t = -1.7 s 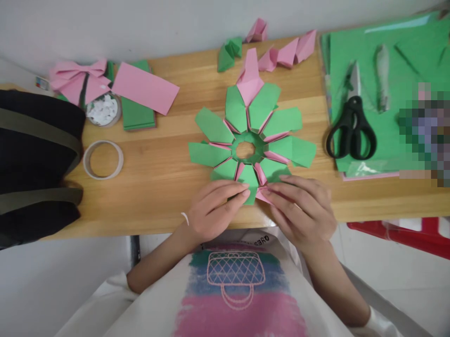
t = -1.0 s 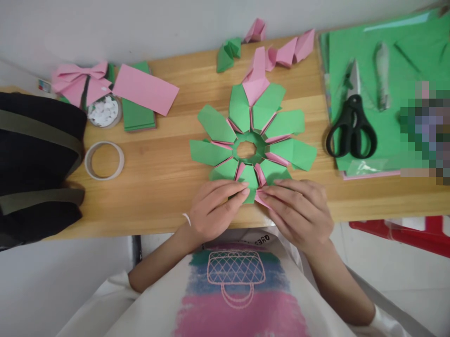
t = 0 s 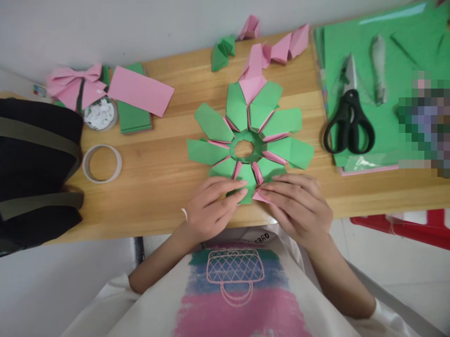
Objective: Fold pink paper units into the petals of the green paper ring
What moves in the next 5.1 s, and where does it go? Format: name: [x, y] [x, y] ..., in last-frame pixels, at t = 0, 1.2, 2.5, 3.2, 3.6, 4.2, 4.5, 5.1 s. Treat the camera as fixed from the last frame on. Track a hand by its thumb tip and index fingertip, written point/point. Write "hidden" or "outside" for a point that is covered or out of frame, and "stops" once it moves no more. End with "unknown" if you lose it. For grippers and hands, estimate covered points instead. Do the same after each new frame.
folded pink paper unit: [260, 196] [260, 195] [259, 194] [260, 193] [260, 194] [263, 195] [267, 191] [266, 189]
left hand: [237, 199]/[249, 194] [237, 198]/[249, 195] [236, 199]/[248, 195] [241, 201]/[249, 193] [242, 202]/[251, 193] [241, 200]/[250, 192] [243, 199]/[251, 192] [246, 197]/[258, 190]
right hand: [266, 198]/[259, 195] [266, 200]/[257, 196] [264, 199]/[257, 194] [262, 196]/[259, 194] [260, 195]/[258, 194] [265, 199]/[260, 191] [268, 194]/[266, 189] [264, 193]/[257, 193]

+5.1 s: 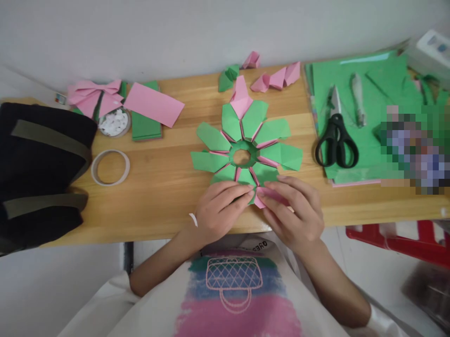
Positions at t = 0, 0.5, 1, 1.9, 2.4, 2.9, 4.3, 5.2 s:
green paper petal ring: [243, 155] [239, 157] [239, 157] [233, 153] [232, 149] [230, 147] stops
folded pink paper unit: [266, 196] [265, 197] [265, 197] [262, 176] [255, 182] [249, 165] [246, 162] [249, 159]
left hand: [247, 202]/[259, 196] [244, 199]/[255, 193] [245, 197]/[256, 193] [239, 172]/[243, 174] [237, 167]/[240, 164] [233, 165]/[237, 159] [237, 172]/[241, 169] [231, 165]/[236, 162]
right hand: [263, 200]/[258, 199] [262, 201]/[256, 201] [259, 200]/[255, 201] [263, 173]/[251, 160] [253, 183]/[246, 168] [245, 170]/[242, 160] [254, 173]/[246, 166] [248, 170]/[248, 174]

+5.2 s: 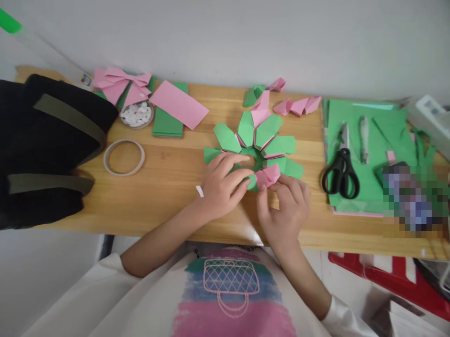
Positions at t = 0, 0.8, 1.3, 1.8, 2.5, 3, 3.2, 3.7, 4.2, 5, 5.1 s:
green paper petal ring: [250, 161] [250, 160] [250, 161] [250, 163] [249, 167] [250, 170] [251, 167] [251, 162] stops
folded pink paper unit: [267, 176] [265, 171] [266, 170] [262, 187] [258, 190] [259, 184] [261, 181] [259, 177] stops
left hand: [249, 179]/[253, 176] [247, 176]/[252, 176] [248, 175]/[252, 175] [252, 184]/[251, 171] [251, 189]/[252, 175] [249, 188]/[257, 162] [248, 188]/[255, 164] [249, 190]/[251, 182] [249, 189]/[253, 182] [247, 183]/[252, 177] [247, 183]/[250, 177]
right hand: [264, 185]/[264, 189] [255, 174]/[264, 182] [254, 174]/[262, 186] [248, 183]/[260, 190] [242, 187]/[262, 197] [250, 181]/[262, 184] [273, 168]/[270, 171] [278, 190]/[263, 181] [267, 190]/[257, 177] [265, 188]/[254, 175] [264, 191]/[257, 174]

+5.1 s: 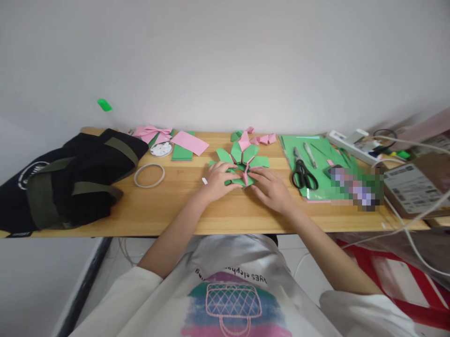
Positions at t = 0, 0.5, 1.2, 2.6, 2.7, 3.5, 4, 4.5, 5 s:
right hand: [252, 186]/[245, 175] [260, 179]/[261, 167] [261, 179]/[263, 167] [249, 188]/[246, 178] [249, 188]/[246, 178] [246, 176]/[246, 168] [242, 172]/[243, 169] [247, 172]/[242, 168] [248, 184]/[248, 162]

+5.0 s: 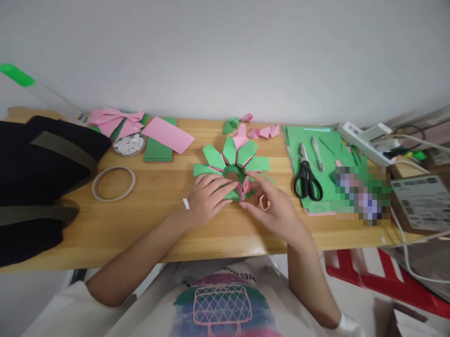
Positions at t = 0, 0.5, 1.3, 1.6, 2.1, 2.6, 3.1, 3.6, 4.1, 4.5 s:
green paper petal ring: [234, 174] [231, 177] [229, 179] [229, 178] [230, 178] [231, 177] [229, 179] [232, 178] [232, 185] [240, 187]
folded pink paper unit: [243, 189] [248, 192] [243, 194] [244, 193] [243, 191] [245, 191] [243, 193] [248, 194] [252, 214] [251, 224]
left hand: [231, 199]/[237, 185] [235, 204]/[237, 189] [234, 204]/[235, 195] [234, 204]/[234, 195] [234, 203]/[234, 194] [234, 203]/[233, 189] [233, 202]/[235, 190] [233, 204]/[236, 193] [228, 211]/[231, 211] [228, 232]/[232, 228]
right hand: [242, 202]/[244, 173] [246, 200]/[242, 180] [253, 201]/[242, 184] [250, 197]/[245, 192] [243, 203]/[243, 176] [240, 195]/[240, 169] [240, 193]/[242, 170] [252, 196]/[242, 193] [255, 215]/[255, 217] [256, 231]/[250, 220]

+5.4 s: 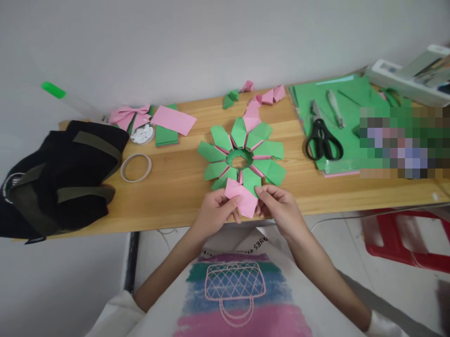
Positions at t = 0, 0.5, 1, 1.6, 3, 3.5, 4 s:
green paper petal ring: [240, 160] [240, 161] [240, 161] [222, 154] [251, 153] stops
folded pink paper unit: [241, 198] [239, 198] [239, 198] [186, 163] [249, 118] [248, 119] [245, 121]
folded pink paper unit: [252, 116] [256, 117] [254, 117] [263, 146] [253, 191] [254, 194] [228, 198]
left hand: [249, 197]/[240, 205] [241, 190]/[239, 202] [238, 192]/[237, 205] [186, 156]/[181, 153] [233, 196]/[235, 195] [244, 190]/[247, 199] [223, 196]/[223, 206]
right hand: [254, 186]/[257, 203] [252, 190]/[257, 206] [252, 189]/[257, 206] [282, 146]/[284, 141] [248, 194]/[259, 182] [263, 184]/[261, 193] [266, 178]/[262, 186]

